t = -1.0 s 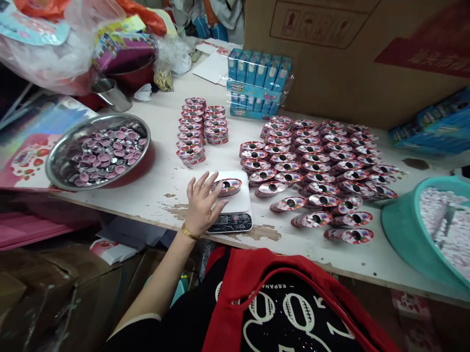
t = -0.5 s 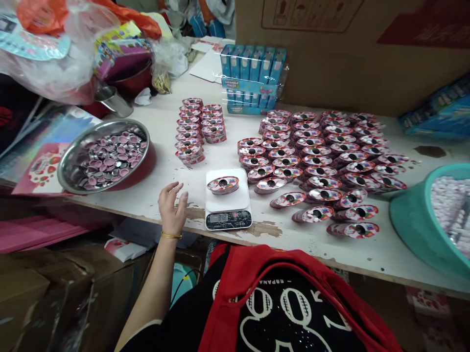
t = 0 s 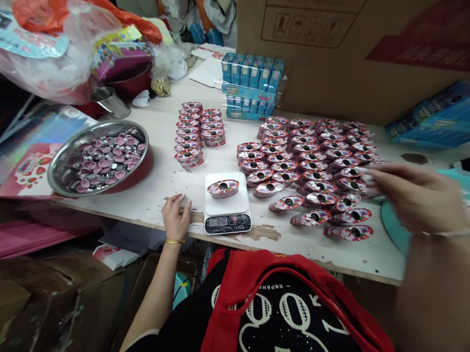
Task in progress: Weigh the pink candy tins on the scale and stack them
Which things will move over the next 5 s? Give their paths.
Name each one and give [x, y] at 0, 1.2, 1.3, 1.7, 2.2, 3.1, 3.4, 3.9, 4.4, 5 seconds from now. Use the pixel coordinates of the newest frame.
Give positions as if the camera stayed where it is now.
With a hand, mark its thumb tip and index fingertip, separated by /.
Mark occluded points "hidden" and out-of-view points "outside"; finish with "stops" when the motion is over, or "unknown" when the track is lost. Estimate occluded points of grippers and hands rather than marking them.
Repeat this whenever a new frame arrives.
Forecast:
pink oval candy tin: [222, 189] [222, 189] [222, 189] [222, 189] [222, 189] [222, 189] [222, 189] [226, 187] [224, 181] [214, 142]
left hand: [190, 202]/[187, 195] [190, 203]/[187, 198] [190, 203]/[188, 198] [191, 203]/[188, 197] [191, 202]/[188, 197] [191, 203]/[188, 198] [191, 203]/[188, 198] [223, 191]/[223, 177] [223, 184]/[223, 165] [236, 151]/[248, 139]

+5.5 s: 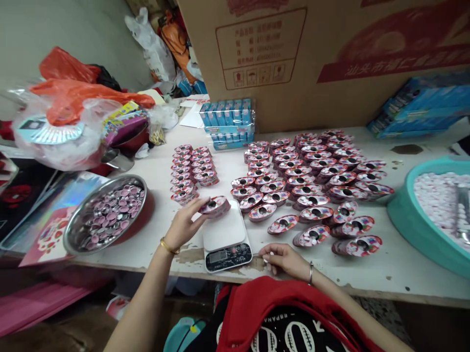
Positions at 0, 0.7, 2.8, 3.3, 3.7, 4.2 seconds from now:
pink oval candy tin: [214, 205] [214, 221] stops
left hand: [208, 212]/[211, 196] [195, 243]/[193, 234] stops
right hand: [262, 255]/[260, 256] [243, 237]/[243, 236] unknown

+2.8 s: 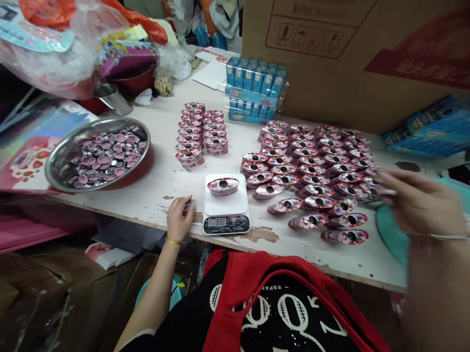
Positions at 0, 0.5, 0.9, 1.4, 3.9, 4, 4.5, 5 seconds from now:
pink oval candy tin: [255, 157] [255, 157] [255, 157] [255, 157] [227, 184] stops
left hand: [194, 204]/[194, 197] [193, 205]/[192, 197] [193, 205]/[193, 197] [193, 205]/[193, 197] [224, 189]/[226, 176] [222, 194]/[222, 176] [189, 201]/[185, 191] [188, 202]/[187, 194]

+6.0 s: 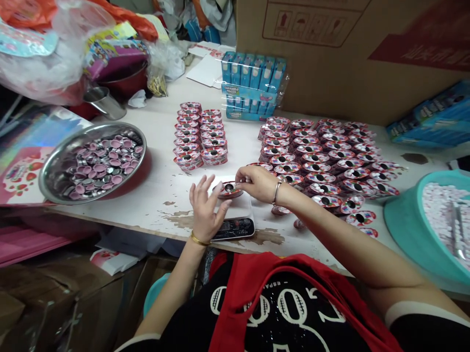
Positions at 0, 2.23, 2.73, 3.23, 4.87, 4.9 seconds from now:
left hand: [228, 200]/[224, 183] [226, 200]/[225, 185] [230, 200]/[230, 188] [195, 203]/[193, 195] [196, 206]/[195, 201] [197, 206]/[195, 201]

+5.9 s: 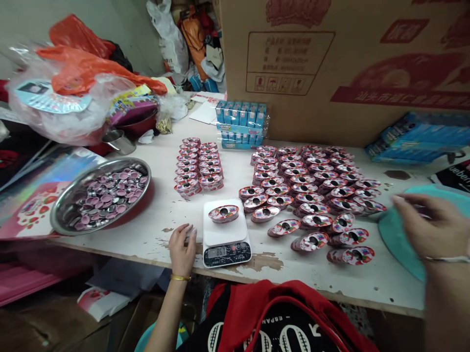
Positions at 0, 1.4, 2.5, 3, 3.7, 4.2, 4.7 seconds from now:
pink oval candy tin: [283, 228] [283, 228] [283, 228] [283, 228] [289, 228] [233, 217] [228, 219]
left hand: [194, 231]/[193, 225] [198, 208]/[193, 197] [200, 227]/[198, 216] [207, 227]/[199, 213] [287, 231]/[285, 229] [229, 221]/[233, 220] [199, 222]/[198, 209]
right hand: [391, 198]/[393, 200] [281, 242]/[273, 241] [249, 264]/[242, 240] [250, 263]/[247, 238] unknown

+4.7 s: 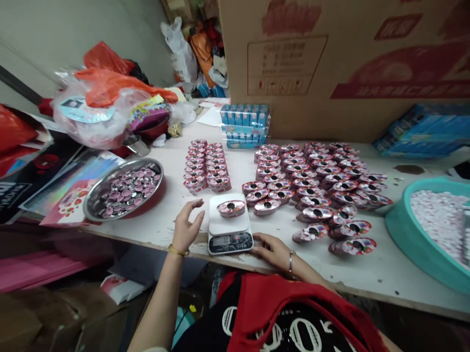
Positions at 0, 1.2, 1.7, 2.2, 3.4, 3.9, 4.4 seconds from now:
right hand: [253, 247]/[250, 237] [459, 204]/[453, 202] [428, 215]/[435, 216] [387, 185]/[387, 180] [249, 185]/[244, 181] [424, 237]/[443, 240] [408, 195]/[419, 193]

